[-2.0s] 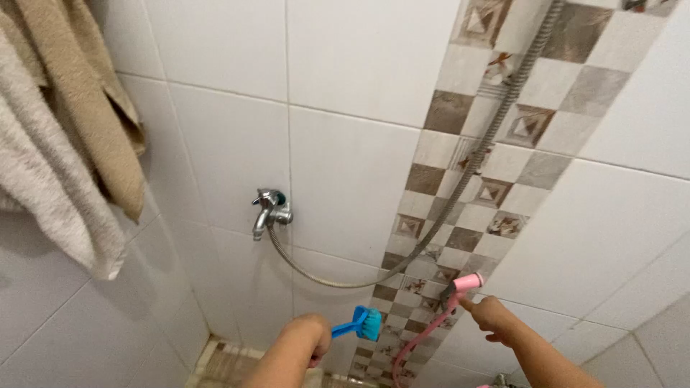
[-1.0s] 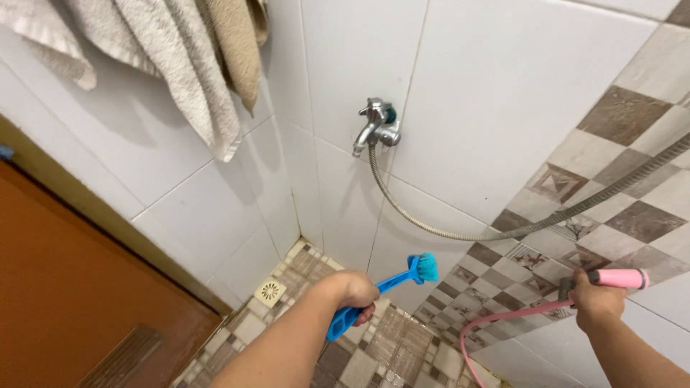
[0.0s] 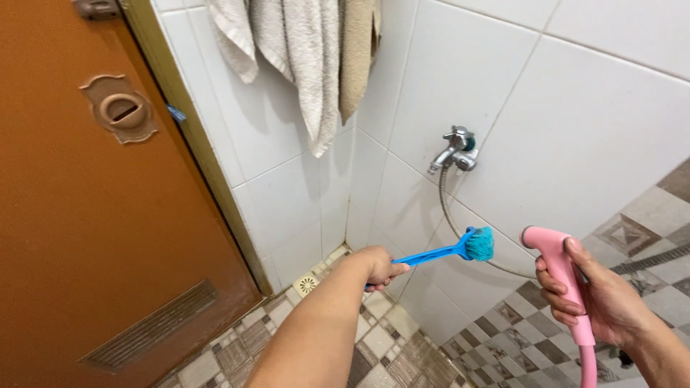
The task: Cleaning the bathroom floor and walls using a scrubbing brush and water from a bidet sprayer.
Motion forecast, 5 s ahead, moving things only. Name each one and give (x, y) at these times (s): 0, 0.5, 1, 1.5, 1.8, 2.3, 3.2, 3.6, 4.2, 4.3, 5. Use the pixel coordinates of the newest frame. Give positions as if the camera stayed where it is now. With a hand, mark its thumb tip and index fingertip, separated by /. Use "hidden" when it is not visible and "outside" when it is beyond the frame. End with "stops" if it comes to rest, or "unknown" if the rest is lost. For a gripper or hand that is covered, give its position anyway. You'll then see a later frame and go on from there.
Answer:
blue scrubbing brush: (418, 259) (400, 262) (396, 262) (396, 263) (398, 252) (397, 242) (412, 248) (405, 257) (410, 250) (411, 246) (347, 240)
pink bidet sprayer: (562, 272) (513, 262) (527, 269) (518, 268) (509, 257) (500, 244) (518, 257) (523, 260) (528, 260) (532, 266) (523, 277)
left hand: (411, 269)/(388, 281) (397, 272)/(375, 289) (394, 271)/(373, 292) (392, 275)/(379, 291) (391, 264)/(378, 281) (379, 264)/(391, 260) (403, 261)/(384, 278) (395, 267)/(378, 282) (399, 262)/(385, 273) (395, 259)/(384, 265) (323, 248)/(326, 244)
right hand: (574, 239)/(539, 269) (518, 228)/(496, 263) (533, 238)/(512, 271) (523, 235)/(503, 267) (512, 222)/(496, 257) (498, 212)/(486, 244) (516, 226)/(504, 256) (517, 225)/(505, 256) (522, 228)/(510, 257) (526, 230)/(512, 260) (513, 241)/(505, 272)

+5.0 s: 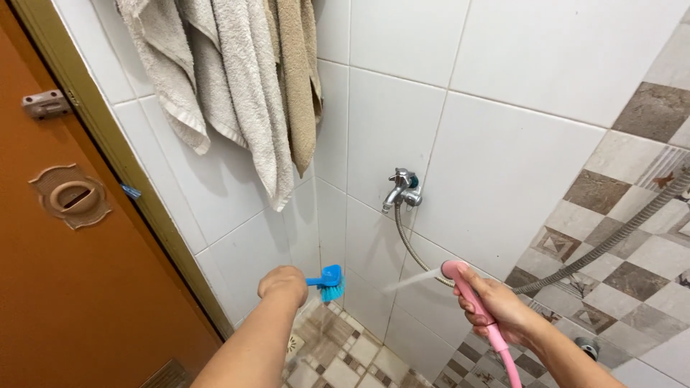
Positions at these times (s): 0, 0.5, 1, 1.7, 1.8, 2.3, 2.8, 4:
blue scrubbing brush: (314, 282) (315, 272) (322, 269) (315, 269) (318, 267) (312, 264) (298, 265) (404, 320)
pink bidet sprayer: (473, 299) (474, 308) (472, 321) (465, 314) (464, 310) (444, 308) (438, 302) outside
left hand: (289, 294)/(293, 289) (295, 285)/(298, 278) (302, 279)/(305, 273) (295, 280)/(296, 272) (298, 277)/(299, 270) (293, 268)/(292, 259) (281, 270)/(278, 261) (399, 311)/(373, 312)
right hand: (461, 265)/(459, 295) (455, 274)/(459, 307) (451, 286)/(455, 318) (450, 283)/(454, 317) (449, 276)/(453, 311) (435, 271)/(431, 307) (425, 270)/(427, 302) (688, 366)/outside

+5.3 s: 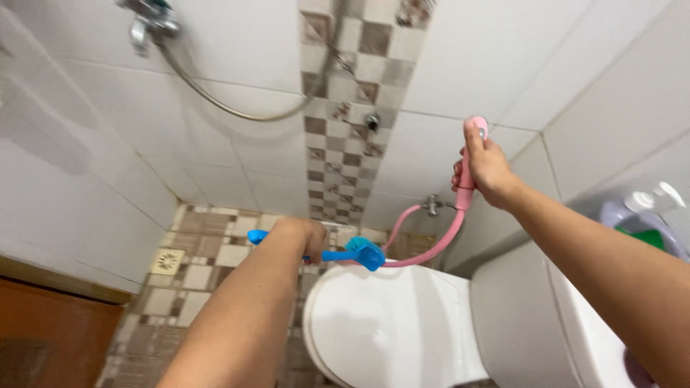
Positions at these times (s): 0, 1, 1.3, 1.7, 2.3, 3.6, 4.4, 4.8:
blue scrubbing brush: (329, 255) (411, 321) (392, 321) (386, 308) (481, 324) stops
pink bidet sprayer: (469, 164) (478, 179) (448, 170) (424, 162) (446, 169) (490, 126) (552, 121) (532, 115)
left hand: (314, 266)/(312, 261) (388, 341)/(390, 321) (372, 342)/(380, 327) (368, 333)/(370, 320) (394, 308)/(376, 277) (483, 161)/(465, 186) (234, 184)/(217, 194) (389, 162)/(368, 174)
right hand: (471, 122)/(463, 152) (483, 144)/(476, 163) (448, 134)/(447, 154) (418, 131)/(423, 150) (447, 141)/(443, 159) (510, 71)/(484, 107) (580, 87)/(543, 111) (565, 69)/(527, 109)

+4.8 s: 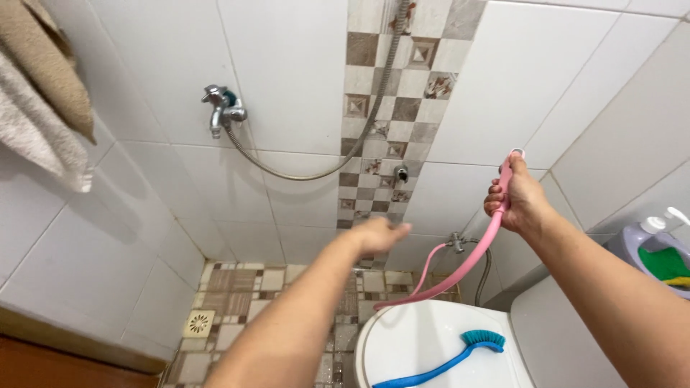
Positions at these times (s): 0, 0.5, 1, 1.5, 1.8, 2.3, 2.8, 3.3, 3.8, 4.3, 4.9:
pink bidet sprayer: (505, 183) (540, 192) (540, 201) (544, 204) (536, 201) (522, 187) (515, 177) (518, 184) (512, 178) (506, 181) (499, 202)
left hand: (412, 226)/(394, 234) (507, 245)/(486, 274) (528, 225)/(499, 258) (544, 226)/(503, 257) (541, 225)/(501, 255) (530, 222)/(487, 256) (528, 225)/(486, 256) (533, 222)/(489, 254) (524, 219)/(482, 244) (523, 221)/(481, 250) (518, 243)/(478, 273)
right hand: (519, 153)/(501, 179) (561, 157)/(538, 184) (570, 161)/(549, 181) (578, 170)/(557, 184) (566, 168)/(548, 183) (543, 158)/(526, 174) (531, 150)/(510, 167) (538, 144)/(521, 165) (531, 144)/(517, 163) (521, 148)/(510, 165) (517, 178)/(506, 193)

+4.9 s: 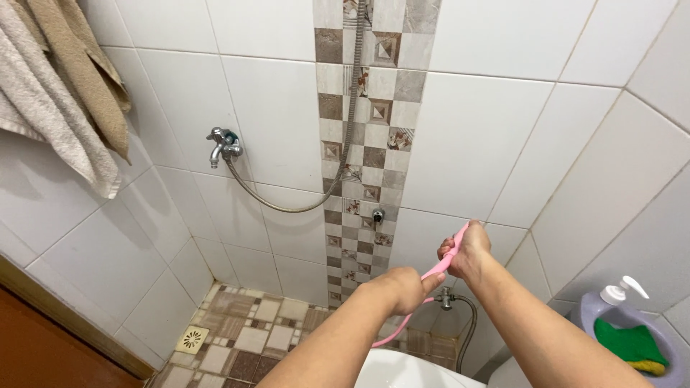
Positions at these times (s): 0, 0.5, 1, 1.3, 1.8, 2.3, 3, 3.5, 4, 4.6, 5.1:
pink bidet sprayer: (456, 242) (450, 223) (433, 231) (417, 222) (393, 211) (368, 215) (288, 218) (233, 247) (226, 240) (220, 260) (239, 252)
left hand: (445, 275)/(413, 303) (443, 271)/(411, 295) (438, 280)/(413, 299) (431, 284)/(403, 317) (412, 278)/(392, 309) (409, 288)/(388, 325) (346, 252)/(353, 256) (334, 295)/(323, 286) unknown
right hand: (474, 221)/(462, 234) (469, 200)/(446, 214) (444, 204)/(423, 220) (428, 197)/(405, 221) (400, 184)/(382, 212) (373, 187)/(360, 222) (278, 190)/(282, 227) (224, 227)/(237, 260) (218, 218)/(229, 252) (207, 237)/(221, 273) (224, 230)/(239, 262)

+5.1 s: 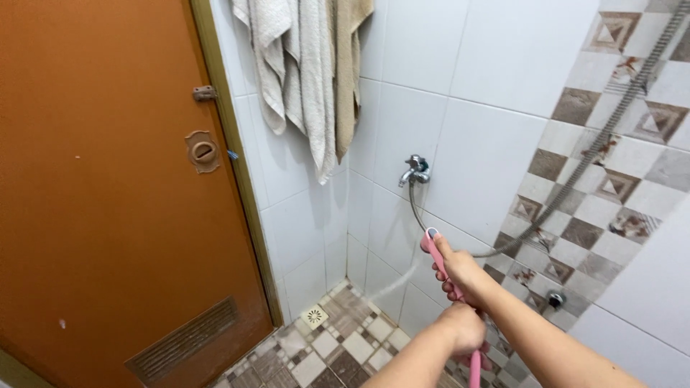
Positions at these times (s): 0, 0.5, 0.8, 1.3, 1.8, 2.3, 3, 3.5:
pink bidet sprayer: (439, 259) (465, 282) (463, 281) (466, 258) (495, 274) (508, 276) (492, 274) (447, 260)
left hand: (479, 339)/(483, 335) (484, 347)/(485, 355) (480, 343)/(481, 347) (473, 335)/(477, 336) (500, 346)/(495, 342) (512, 350)/(511, 348) (489, 350)/(493, 357) (448, 338)/(457, 339)
right hand: (436, 234)/(433, 267) (469, 252)/(456, 276) (467, 252)/(449, 274) (476, 231)/(459, 261) (507, 247)/(486, 266) (520, 247)/(496, 263) (504, 246)/(480, 262) (458, 235)/(439, 252)

